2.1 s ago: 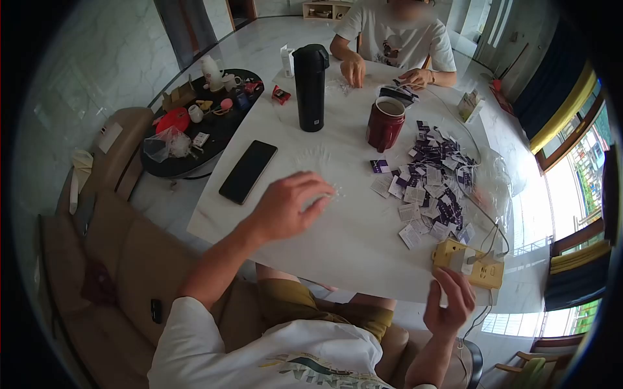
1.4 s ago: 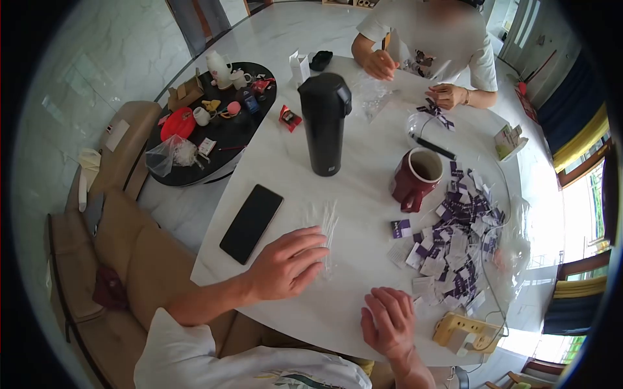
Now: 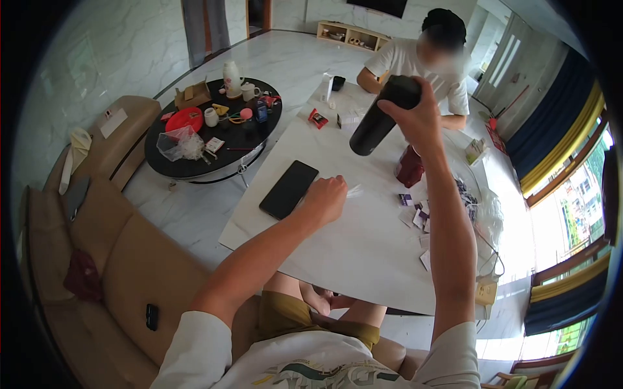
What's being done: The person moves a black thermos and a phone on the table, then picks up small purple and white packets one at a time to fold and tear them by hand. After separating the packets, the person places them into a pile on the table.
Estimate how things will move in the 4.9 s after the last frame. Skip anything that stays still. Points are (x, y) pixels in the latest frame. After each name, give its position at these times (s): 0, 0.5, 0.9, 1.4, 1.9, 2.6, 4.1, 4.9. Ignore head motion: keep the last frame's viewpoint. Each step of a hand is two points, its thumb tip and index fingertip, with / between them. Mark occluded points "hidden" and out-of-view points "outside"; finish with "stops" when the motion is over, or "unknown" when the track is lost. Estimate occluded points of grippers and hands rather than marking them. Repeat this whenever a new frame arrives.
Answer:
black thermos: (384, 116) (449, 281) (427, 287) (258, 98) (212, 138) (216, 135) (227, 138) (227, 138)
bundle of clear plastic ties: (350, 191) (363, 122) hidden hidden hidden hidden hidden hidden
left hand: (331, 199)/(333, 191) (360, 143)/(360, 134) (412, 178)/(416, 164) (263, 133)/(246, 99) (222, 140)/(209, 134) (227, 139)/(215, 133) (294, 202)/(284, 169) (389, 207)/(391, 206)
right hand: (383, 103)/(410, 81) (465, 297)/(512, 251) (438, 297)/(483, 249) (333, 206)/(347, 164) (305, 234)/(315, 208) (305, 231)/(316, 203) (427, 260)/(434, 259) (396, 201)/(392, 200)

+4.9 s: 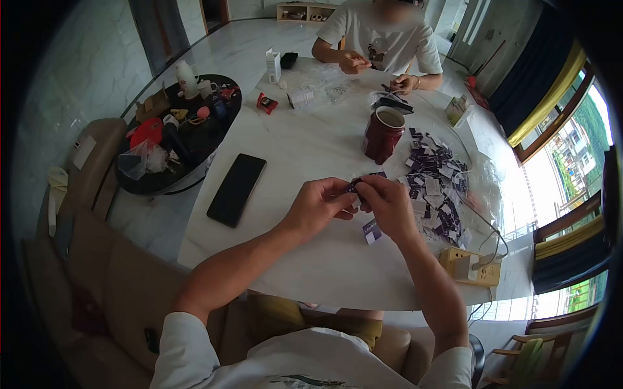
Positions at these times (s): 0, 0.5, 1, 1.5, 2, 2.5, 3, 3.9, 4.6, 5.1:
purple and white packet: (354, 189) (351, 194) (302, 156) (295, 165) (306, 172) (318, 179) (335, 199) hidden hidden hidden
purple and white packet: (373, 230) (373, 230) (373, 230) (373, 230) (373, 230) (361, 224) (365, 217) (280, 152) hidden hidden
left hand: (354, 195)/(357, 193) (350, 196)/(351, 192) (304, 149)/(300, 149) (290, 147)/(302, 143) (298, 151)/(313, 157) (335, 171)/(335, 177) (358, 204)/(347, 201) (281, 132)/(289, 122) (323, 160)/(332, 173) (353, 198)/(351, 183)
right hand: (361, 186)/(358, 185) (362, 196)/(361, 190) (381, 182)/(382, 182) (357, 197)/(357, 192) (340, 172)/(344, 166) (361, 232)/(368, 224) (364, 211)/(368, 203) (379, 183)/(383, 184) (384, 190)/(387, 181) (383, 187)/(386, 185)

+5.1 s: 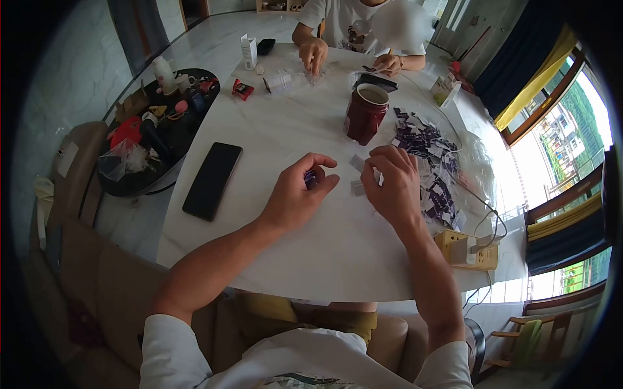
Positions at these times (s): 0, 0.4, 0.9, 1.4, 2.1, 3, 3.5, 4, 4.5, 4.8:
purple and white packet: (359, 164) (336, 170) (332, 169) (337, 177) (334, 180) hidden hidden hidden hidden hidden
left hand: (335, 181)/(332, 165) (341, 192)/(336, 160) (339, 174)/(345, 160) (344, 186)/(349, 170) (345, 201)/(348, 170) (353, 232)/(349, 251) (264, 205)/(275, 193) (247, 224)/(262, 239) (258, 231)/(272, 242) (257, 228)/(269, 239)
right hand: (368, 167)/(371, 165) (346, 180)/(347, 177) (352, 176)/(349, 156) (352, 180)/(346, 160) (401, 147)/(403, 143) (313, 181)/(313, 169) (337, 268)/(334, 248) (494, 201)/(502, 155) (598, 194)/(598, 128) (595, 197)/(595, 133)

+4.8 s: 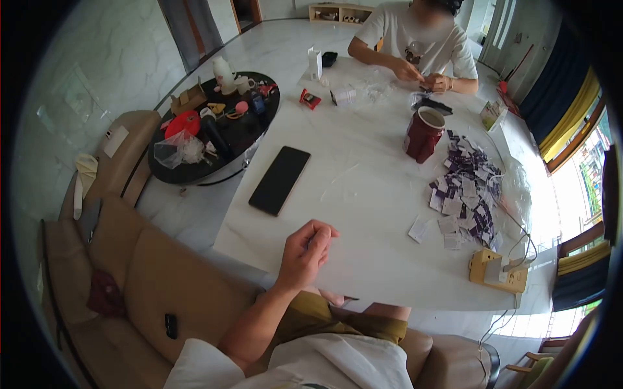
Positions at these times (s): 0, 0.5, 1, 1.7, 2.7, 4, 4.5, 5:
purple and white packet: (420, 230) (420, 230) (420, 230) (418, 234) (374, 257) hidden hidden hidden
left hand: (325, 227)/(334, 238) (325, 229)/(335, 239) (327, 229)/(335, 238) (351, 225)/(367, 235) (373, 227)/(388, 224) (359, 229)/(367, 241) (364, 233)/(371, 241) (365, 235)/(371, 242)
right hand: (597, 215)/(602, 164) (602, 201)/(603, 152) unknown

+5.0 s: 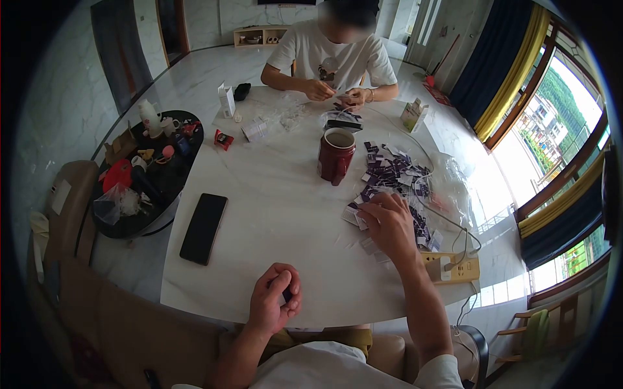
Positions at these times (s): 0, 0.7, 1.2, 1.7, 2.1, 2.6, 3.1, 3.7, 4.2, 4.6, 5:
purple and white packet: (354, 216) (330, 224) (329, 231) (308, 269) (314, 272) (299, 284) (265, 295) (285, 291) (277, 290) hidden hidden
purple and white packet: hidden (333, 229) (333, 229) (333, 229) (333, 229) (333, 229) (333, 229) (333, 229) (341, 229) (295, 301) (255, 292)
left hand: (285, 272)/(293, 276) (297, 275)/(300, 267) (315, 261)/(309, 257) (294, 269)/(300, 267) (303, 272)/(299, 259) (315, 282)/(319, 258) (254, 267)/(271, 282) (280, 265)/(293, 277) (268, 265)/(283, 268) (278, 269)/(310, 272) (236, 266)/(255, 285)
right hand: (365, 212)/(364, 208) (335, 234)/(330, 216) (324, 239)/(325, 225) (330, 245)/(325, 228) (320, 267)/(313, 259) (327, 248)/(327, 244) (278, 238)/(280, 235) (346, 246)/(345, 236) (349, 231)/(350, 230) (306, 294)/(301, 289) (297, 263)/(295, 258)

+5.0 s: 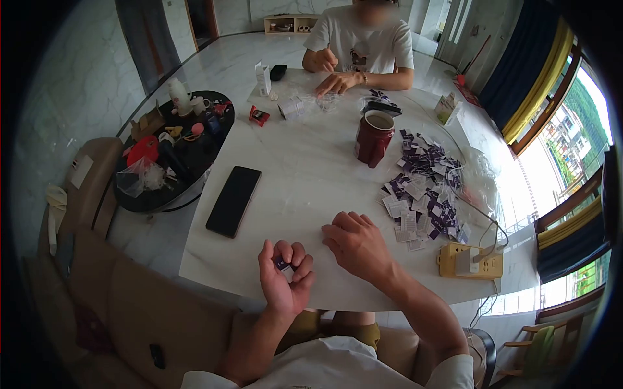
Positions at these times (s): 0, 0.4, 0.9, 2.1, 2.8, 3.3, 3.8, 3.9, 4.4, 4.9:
purple and white packet: (284, 267) (285, 268) (293, 270) (309, 274) (307, 263) hidden hidden hidden hidden hidden
purple and white packet: hidden hidden hidden (399, 176) (345, 239) (317, 272) (328, 262) (318, 264) (308, 262) (302, 269)
left hand: (267, 239)/(285, 260) (271, 239)/(287, 261) (285, 239)/(297, 261) (308, 245)/(321, 257) (288, 226)/(322, 235) (310, 245)/(334, 244) (320, 261)/(333, 239) (324, 266)/(335, 243) (307, 257)/(321, 243) (297, 242)/(308, 255)
right hand: (330, 241)/(328, 236) (309, 234)/(310, 233) (365, 200)/(357, 191) (409, 177)/(408, 176) (367, 250)/(357, 246) (341, 271)/(329, 263) (338, 260)/(327, 253) (334, 259)/(324, 252) (387, 188)/(383, 185) (322, 211)/(311, 197)

